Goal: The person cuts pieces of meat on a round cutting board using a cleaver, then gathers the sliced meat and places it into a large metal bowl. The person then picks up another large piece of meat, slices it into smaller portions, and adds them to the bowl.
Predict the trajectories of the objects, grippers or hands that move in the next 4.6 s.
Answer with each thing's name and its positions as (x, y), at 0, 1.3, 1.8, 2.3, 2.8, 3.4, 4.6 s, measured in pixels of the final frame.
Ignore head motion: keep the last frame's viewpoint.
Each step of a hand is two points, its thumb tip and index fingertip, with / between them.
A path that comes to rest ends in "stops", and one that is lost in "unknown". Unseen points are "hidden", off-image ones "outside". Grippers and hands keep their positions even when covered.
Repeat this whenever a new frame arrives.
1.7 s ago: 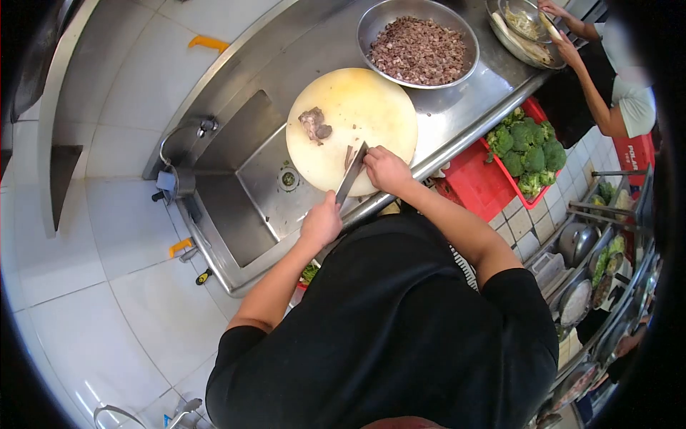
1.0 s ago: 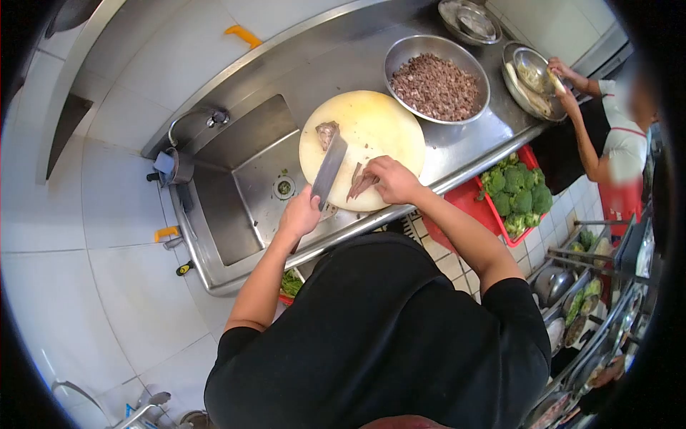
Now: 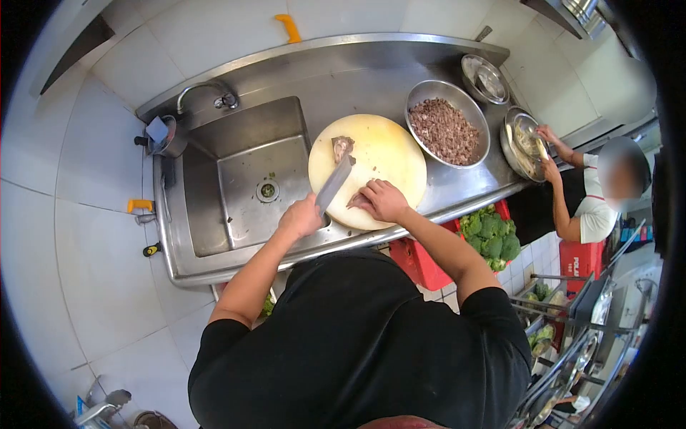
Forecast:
steel cleaver with wooden handle: (333, 184) (361, 204) (369, 202) (377, 198) (375, 206) (381, 206) (372, 205)
bunch of thin cooked meat strips: (362, 201) (370, 204) (374, 205) (376, 205) (377, 203) (373, 198) (382, 202)
left hand: (317, 210)/(312, 202) (349, 228)/(341, 222) (357, 230)/(349, 225) (364, 224)/(356, 219) (363, 233)/(355, 229) (369, 234)/(361, 230) (360, 233)/(351, 228)
right hand: (361, 207)/(363, 193) (371, 211)/(369, 202) (377, 213)/(376, 204) (380, 219)/(379, 208) (390, 212)/(386, 205) (391, 204)/(389, 204) (399, 209)/(397, 207)

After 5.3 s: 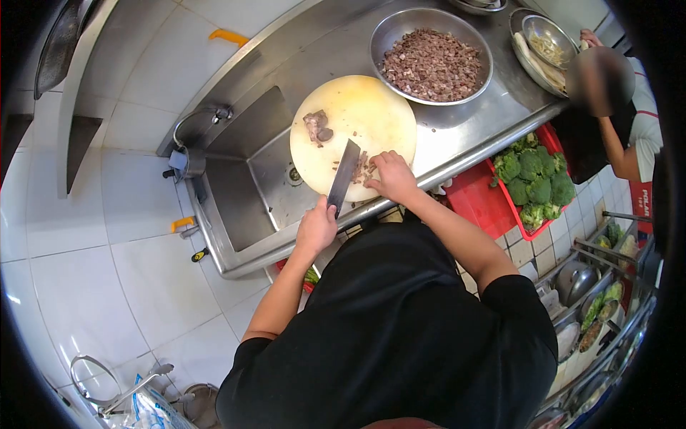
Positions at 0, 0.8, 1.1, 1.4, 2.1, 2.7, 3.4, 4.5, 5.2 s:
steel cleaver with wooden handle: (344, 174) (350, 188) (357, 171) (305, 183) (352, 171) (370, 10) (286, 191) (309, 151) (325, 166)
bunch of thin cooked meat strips: (362, 168) (351, 167) (346, 167) (353, 167) (351, 149) outside hidden hidden hidden
large chunk of cooked meat: (317, 127) (317, 127) (317, 127) (317, 127) (317, 127) (317, 127) (317, 127) (346, 146) (354, 167)
left hand: (333, 207)/(327, 206) (333, 221)/(326, 218) (341, 200)/(335, 196) (298, 203)/(301, 201) (358, 190)/(358, 187) (375, 67)/(372, 49) (291, 211)/(291, 210) (297, 178)/(297, 176) (310, 192)/(307, 189)
right hand: (372, 180)/(372, 165) (373, 176)/(373, 173) (374, 177)/(375, 170) (358, 180)/(375, 145) (344, 146)/(357, 129) outside (418, 57)/(417, 41) (346, 161)/(344, 144) (357, 183)/(361, 169)

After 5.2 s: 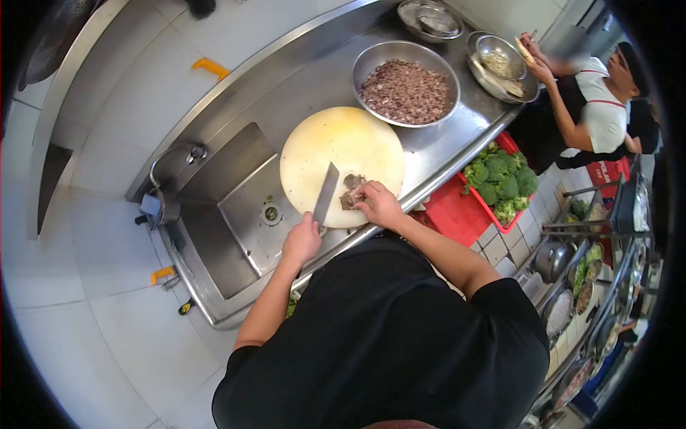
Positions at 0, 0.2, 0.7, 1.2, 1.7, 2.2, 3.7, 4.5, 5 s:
steel cleaver with wooden handle: (326, 194) (329, 191) (334, 207) (337, 186) (337, 181) (347, 178) (348, 182) (345, 197) (348, 194)
left hand: (315, 222)/(309, 220) (318, 219)/(311, 219) (323, 239)/(316, 238) (329, 219)/(321, 214) (327, 210)/(320, 207) (337, 212)/(330, 208) (336, 214)/(330, 210) (334, 230)/(327, 225) (337, 225)/(329, 222)
right hand: (358, 207)/(360, 194) (356, 205)/(355, 190) (352, 211)/(348, 196) (351, 210)/(349, 195) (352, 206)/(345, 195) (353, 208)/(347, 198) (356, 207)/(354, 197) stops

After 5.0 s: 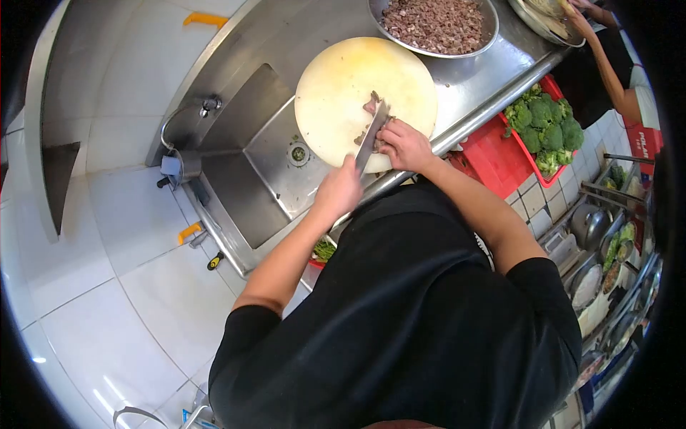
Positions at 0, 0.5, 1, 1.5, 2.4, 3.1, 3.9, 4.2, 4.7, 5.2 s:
steel cleaver with wooden handle: (371, 135) (380, 116) (368, 142) (385, 115) (369, 145) (373, 143) (371, 142) (368, 146) (381, 126) (367, 152)
left hand: (359, 171)/(351, 167) (369, 153)/(361, 148) (353, 174)/(346, 170) (373, 153)/(365, 144) (353, 176)/(346, 173) (361, 178)/(353, 170) (357, 172)/(349, 171) (357, 171)/(348, 168) (369, 160)/(361, 156) (352, 182)/(344, 180)

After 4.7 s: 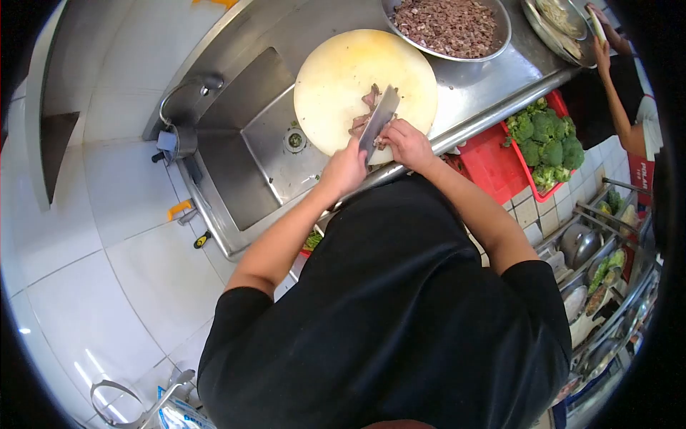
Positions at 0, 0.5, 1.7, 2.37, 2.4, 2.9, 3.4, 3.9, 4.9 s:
steel cleaver with wooden handle: (378, 120) (361, 144) (372, 135) (367, 138) (366, 138) (338, 125) (341, 131) (354, 140) (372, 137)
large chunk of cooked meat: (385, 134) (382, 131) (386, 131) (381, 109) (382, 109) (359, 117) (374, 124) (368, 122) (367, 117)
left hand: (363, 153)/(355, 148) (342, 173)/(335, 170) (357, 162)/(351, 158) (351, 161)/(348, 159) (351, 162)/(349, 159) (323, 153)/(319, 147) (324, 158)/(321, 152) (331, 170)/(327, 164) (353, 171)/(346, 166)
right hand: (387, 141)/(385, 137) (387, 140)/(386, 135) (389, 140)/(388, 136) (405, 116)/(405, 112) (406, 112)/(407, 109) (389, 154)/(374, 140) (387, 138)/(381, 134) (386, 141)/(377, 136) (384, 140)/(384, 136)

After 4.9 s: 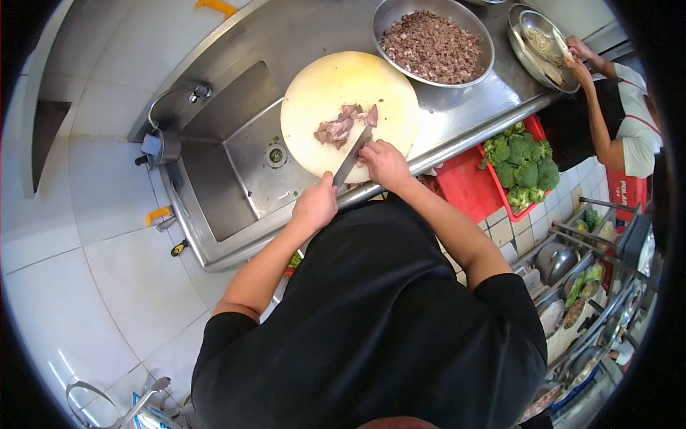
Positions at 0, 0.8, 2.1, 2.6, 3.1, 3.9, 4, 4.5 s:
steel cleaver with wooden handle: (353, 156) (353, 156) (343, 152) (352, 151) (351, 154) (364, 149) (358, 158) (366, 151)
left hand: (333, 187)/(326, 182) (334, 187)/(326, 183) (324, 181)/(317, 176) (328, 182)/(322, 179) (332, 183)/(326, 181) (342, 179)/(335, 175) (336, 189)/(329, 185) (347, 181)/(339, 178)
right hand: (364, 160)/(365, 156) (374, 158)/(371, 155) (377, 168)/(365, 160) (365, 167)/(363, 156) (371, 164)/(367, 158) stops

